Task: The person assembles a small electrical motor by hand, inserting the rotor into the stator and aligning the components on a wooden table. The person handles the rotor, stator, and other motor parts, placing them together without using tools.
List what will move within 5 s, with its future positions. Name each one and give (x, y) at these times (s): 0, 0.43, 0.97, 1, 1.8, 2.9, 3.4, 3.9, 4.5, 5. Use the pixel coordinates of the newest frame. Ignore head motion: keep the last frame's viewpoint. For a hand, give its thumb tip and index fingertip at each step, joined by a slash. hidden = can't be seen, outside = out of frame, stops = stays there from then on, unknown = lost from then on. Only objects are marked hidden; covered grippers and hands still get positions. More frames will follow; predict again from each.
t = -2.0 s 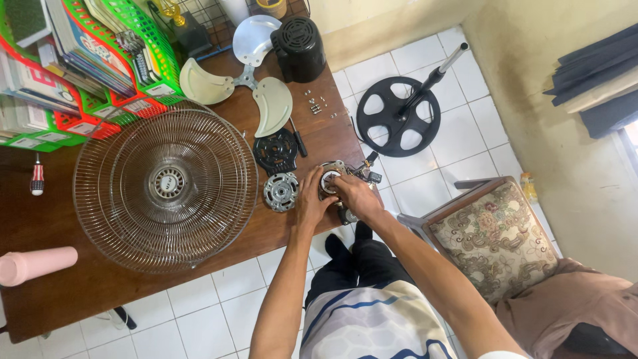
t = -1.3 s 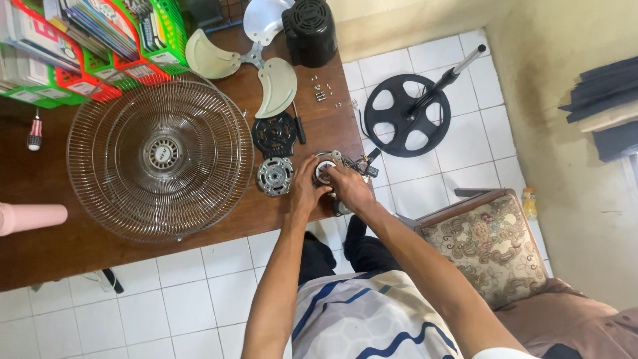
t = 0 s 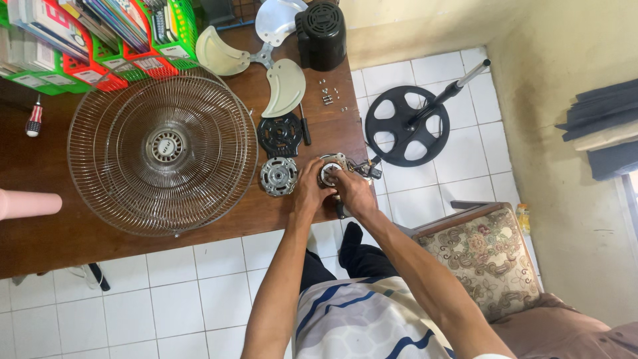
cylindrical motor rotor with shaft: (330, 174) (344, 160) (329, 169) (330, 170) (332, 172) (330, 171) (329, 172) stops
right hand: (336, 182)/(333, 174) (351, 171)/(350, 163) (331, 174)/(335, 169) (331, 174)/(336, 169) (334, 181)/(337, 175) (330, 182)/(328, 160) (331, 180)/(334, 177) (328, 175)/(339, 173) (324, 162)/(331, 175) (320, 164)/(333, 171)

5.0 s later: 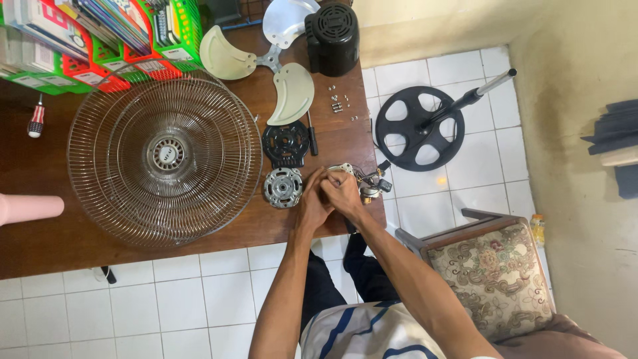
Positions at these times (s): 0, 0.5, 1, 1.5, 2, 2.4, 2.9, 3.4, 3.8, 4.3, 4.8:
right hand: (326, 180)/(339, 188) (325, 178)/(335, 186) (347, 193)/(347, 187) (348, 194)/(349, 183) (346, 196)/(349, 182) (343, 186)/(344, 183) (350, 191)/(346, 181) (349, 192)/(349, 182) (345, 188)/(345, 182) (341, 200)/(345, 185) (340, 194)/(343, 194)

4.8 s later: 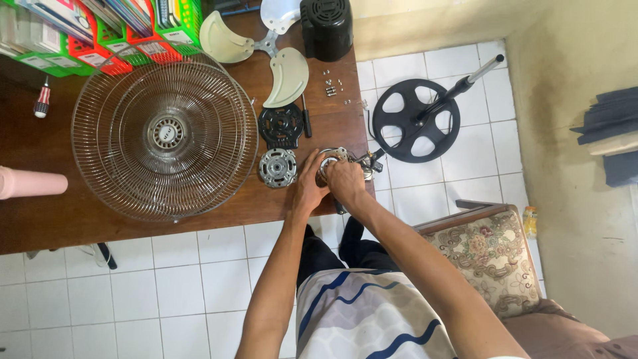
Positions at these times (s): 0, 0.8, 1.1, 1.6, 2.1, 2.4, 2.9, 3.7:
left hand: (333, 187)/(323, 153) (335, 187)/(326, 152) (334, 189)/(326, 153) (330, 189)/(325, 153) (329, 188)/(324, 151) (330, 187)/(323, 150) (311, 190)/(295, 159) (269, 187)/(255, 174)
right hand: (333, 173)/(336, 173) (338, 177)/(337, 172) (336, 184)/(327, 166) (338, 182)/(336, 170) (335, 179)/(333, 168) (328, 173)/(333, 170) (336, 187)/(347, 167) (283, 170)/(293, 156)

